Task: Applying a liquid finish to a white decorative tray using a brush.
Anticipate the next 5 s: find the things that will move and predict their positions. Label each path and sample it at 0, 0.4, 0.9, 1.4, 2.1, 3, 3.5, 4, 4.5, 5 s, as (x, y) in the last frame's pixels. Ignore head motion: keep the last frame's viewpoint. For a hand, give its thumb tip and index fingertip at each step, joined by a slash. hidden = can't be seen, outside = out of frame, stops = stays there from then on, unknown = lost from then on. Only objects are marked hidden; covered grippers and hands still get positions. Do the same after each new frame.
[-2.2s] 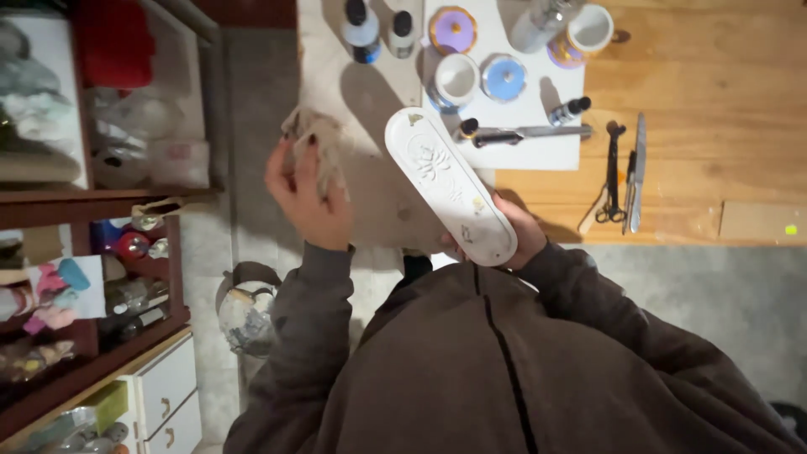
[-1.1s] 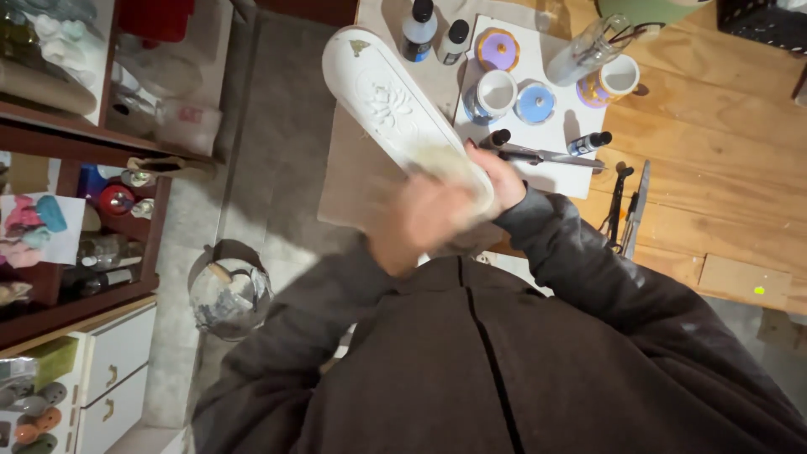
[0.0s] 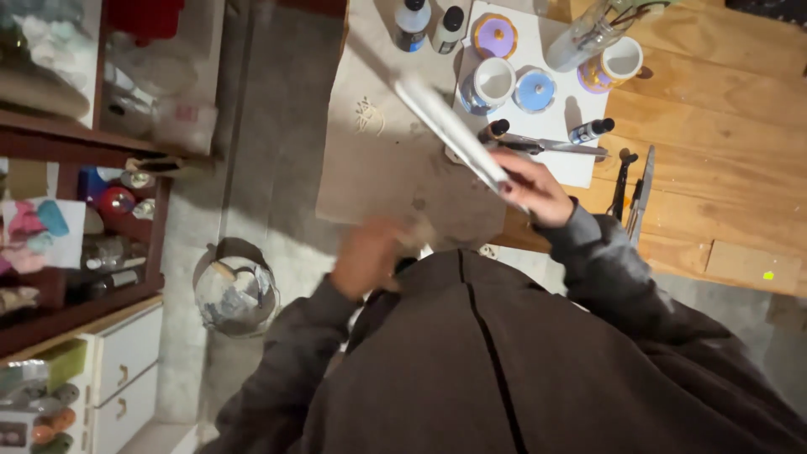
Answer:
white oval decorative tray: (459, 139) (442, 205) (450, 184) (451, 182) (461, 194) stops
beige cloth rag: (406, 237) (371, 65) (384, 77) stops
small bottle of liquid finish: (448, 34) (448, 34) (448, 34) (448, 34) (452, 36) (468, 186) (527, 211) (588, 266) (579, 251) (590, 212)
black bottle cap: (454, 18) (454, 18) (454, 18) (454, 18) (460, 21) (466, 193) (527, 213) hidden hidden hidden
black-handled knife: (552, 145) (552, 145) (552, 145) (552, 145) (552, 145) (557, 152) (578, 123) stops
left hand: (392, 252)/(405, 229) (356, 90)/(364, 57) (385, 148)/(387, 123) (401, 131)/(404, 125) (467, 37)/(452, 12) (481, 197)/(463, 181) (536, 221)/(525, 201) (617, 277)/(624, 248) (617, 269)/(620, 243) (634, 213)/(629, 194)
right hand: (506, 187)/(481, 157) (471, 234)/(469, 194) (463, 223)/(473, 184) (471, 220)/(486, 185) (553, 234)/(563, 221) (553, 148)/(565, 137) (549, 171)/(553, 149) (565, 282)/(556, 264) (545, 266)/(548, 247) (555, 217)/(567, 197)

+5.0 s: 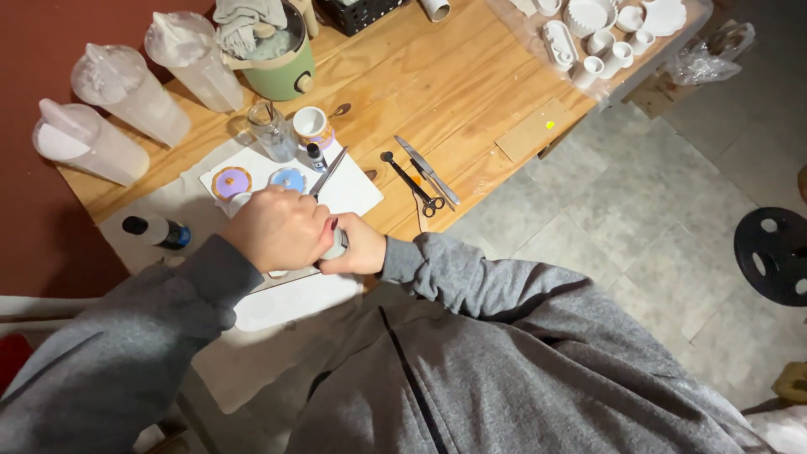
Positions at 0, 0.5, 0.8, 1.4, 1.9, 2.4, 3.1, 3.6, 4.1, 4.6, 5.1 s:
small bottle of liquid finish: (334, 243) (359, 275) (346, 250) (324, 178) (299, 184) (299, 197) (332, 258) (337, 184) (361, 179) (368, 162) (376, 155)
black bottle cap: hidden hidden hidden (315, 143) hidden hidden (306, 234) (330, 172) (350, 164) (362, 130) (368, 126)
left hand: (327, 231)/(310, 226) (353, 271)/(336, 260) (333, 239)/(325, 230) (322, 222)/(301, 160) (313, 185)/(284, 169) (316, 194)/(291, 185) (355, 280)/(361, 257) (312, 212)/(292, 149) (343, 176)/(346, 157) (354, 145)/(370, 129) (358, 139)/(372, 116)
right hand: (322, 267)/(316, 249) (365, 311)/(349, 299) (337, 282)/(328, 265) (321, 189)/(297, 141) (273, 149)/(331, 146) (281, 161)/(325, 159) (307, 254)/(310, 214) (338, 216)/(319, 171) (370, 202)/(344, 176) (378, 180)/(355, 155) (387, 173)/(361, 149)

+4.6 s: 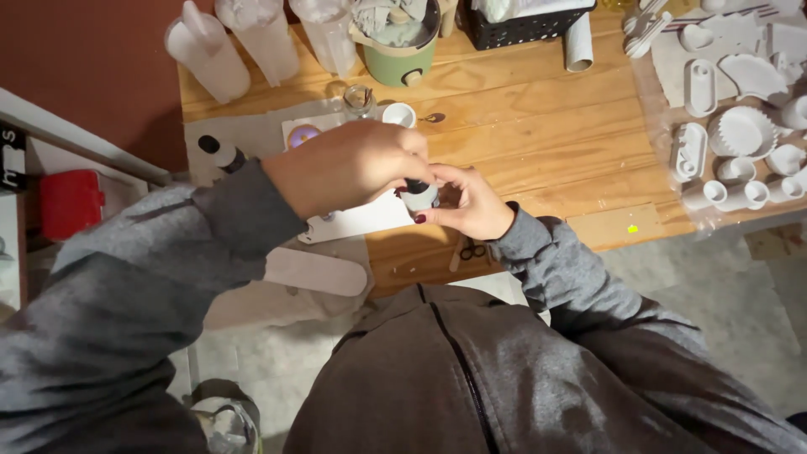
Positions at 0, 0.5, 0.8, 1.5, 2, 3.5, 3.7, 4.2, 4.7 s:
small bottle of liquid finish: (420, 195) (429, 194) (439, 175) (458, 139) (451, 139) (425, 175) (413, 182) stops
black bottle cap: (416, 183) (424, 180) (410, 137) (422, 167) (419, 168) (387, 193) (398, 208) stops
left hand: (403, 191)/(426, 182) (411, 185)/(435, 170) (408, 158)/(408, 135) (421, 185)/(412, 157) (418, 187)/(408, 156) (394, 201)/(382, 183) (401, 212)/(389, 197) (400, 214)/(381, 191) (400, 242)/(397, 229)
right hand: (420, 217)/(411, 182) (430, 217)/(418, 181) (433, 205)/(431, 164) (466, 156)/(450, 114) (458, 158)/(442, 115) (421, 190)/(421, 160) (410, 194)/(410, 168) (467, 231)/(485, 226) (466, 235)/(461, 233)

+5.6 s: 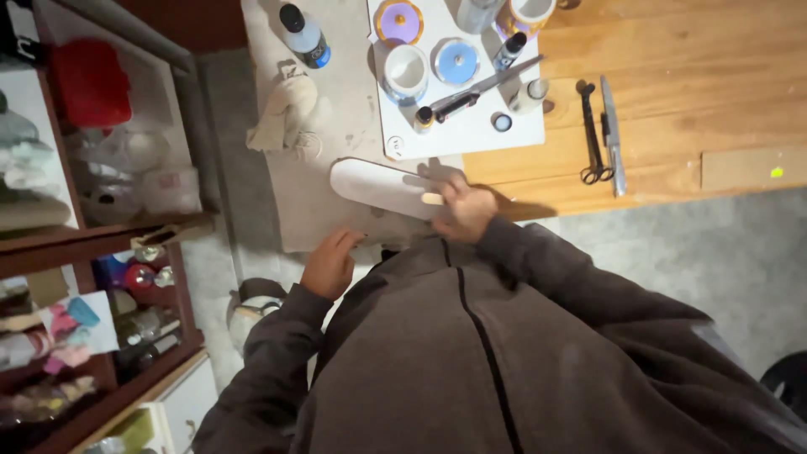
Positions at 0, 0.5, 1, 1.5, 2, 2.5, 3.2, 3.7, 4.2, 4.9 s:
white oval decorative tray: (393, 189) (379, 189) (353, 166) (367, 167) (385, 150) (362, 126) (387, 115) (400, 117) (446, 128) (481, 157)
flat wooden-handled brush: (441, 199) (414, 198) (438, 242) (432, 260) (478, 247) (550, 143) (521, 115) (540, 132) (620, 96) (565, 67)
left hand: (346, 256)/(361, 238) (343, 256)/(357, 246) (318, 175)/(342, 150) (358, 162)/(403, 133) (335, 128)/(409, 110) (321, 105)/(387, 79) (346, 92)/(405, 69) (363, 98)/(416, 76) (411, 101)/(469, 96) (443, 126)/(509, 127)
right hand: (437, 220)/(440, 188) (413, 223)/(419, 178) (405, 238)/(415, 223) (406, 246)/(400, 245) (503, 216)/(477, 215) (539, 139)/(537, 134) (508, 121)/(515, 116) (546, 131)/(535, 136) (630, 97)/(615, 99) (534, 80)/(558, 61)

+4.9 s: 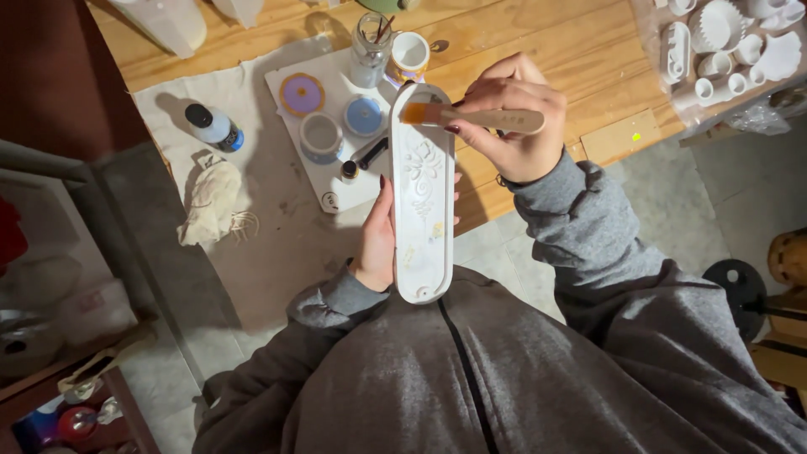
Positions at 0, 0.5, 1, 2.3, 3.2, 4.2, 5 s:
white oval decorative tray: (422, 193) (424, 197) (427, 194) (426, 188) (422, 184) (416, 182) (414, 178)
flat wooden-handled brush: (473, 117) (475, 142) (488, 150) (460, 223) (455, 233) (453, 229) (455, 224)
left hand: (382, 177)/(437, 162) (383, 182)/(440, 171) (382, 183)/(441, 179) (378, 185)/(423, 181) (375, 176)/(436, 166) (371, 171)/(430, 156) (369, 179)/(422, 166)
right hand: (448, 125)/(462, 107) (456, 142)/(467, 129) (465, 154)/(479, 142) (437, 222)/(453, 207) (434, 234)/(447, 223) stops

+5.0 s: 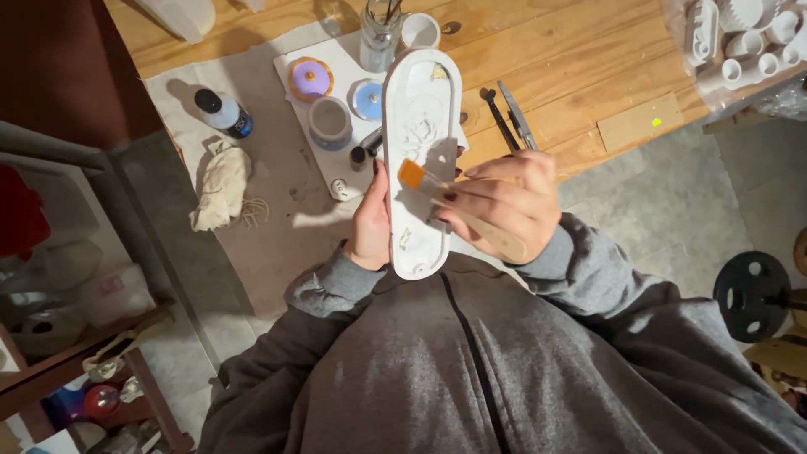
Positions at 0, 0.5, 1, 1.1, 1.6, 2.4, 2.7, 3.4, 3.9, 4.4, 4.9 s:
white oval decorative tray: (421, 164) (415, 168) (340, 151) (339, 152) (352, 152) (362, 141) (372, 127) (376, 132) (384, 142) stops
flat wooden-handled brush: (462, 211) (519, 216) (480, 134) (463, 143) (446, 132) (521, 133) (492, 183) (472, 199) (466, 197) (474, 191) (462, 203)
left hand: (375, 165)/(430, 152) (369, 159)/(423, 137) (300, 155)/(356, 120) (296, 158)/(351, 122) (310, 156)/(366, 125) (319, 142)/(378, 112) (329, 132)/(386, 98) (334, 143)/(392, 106) (343, 152)/(396, 117) stops
right hand: (440, 215)/(452, 205) (492, 212)/(512, 212) (479, 132)/(479, 128) (455, 143)/(459, 141) (437, 136)/(444, 130) (525, 129)/(519, 133) (516, 182)/(514, 178) (463, 203)/(464, 195) (460, 197)/(459, 188) (462, 196)/(465, 187) (451, 207)/(457, 200)

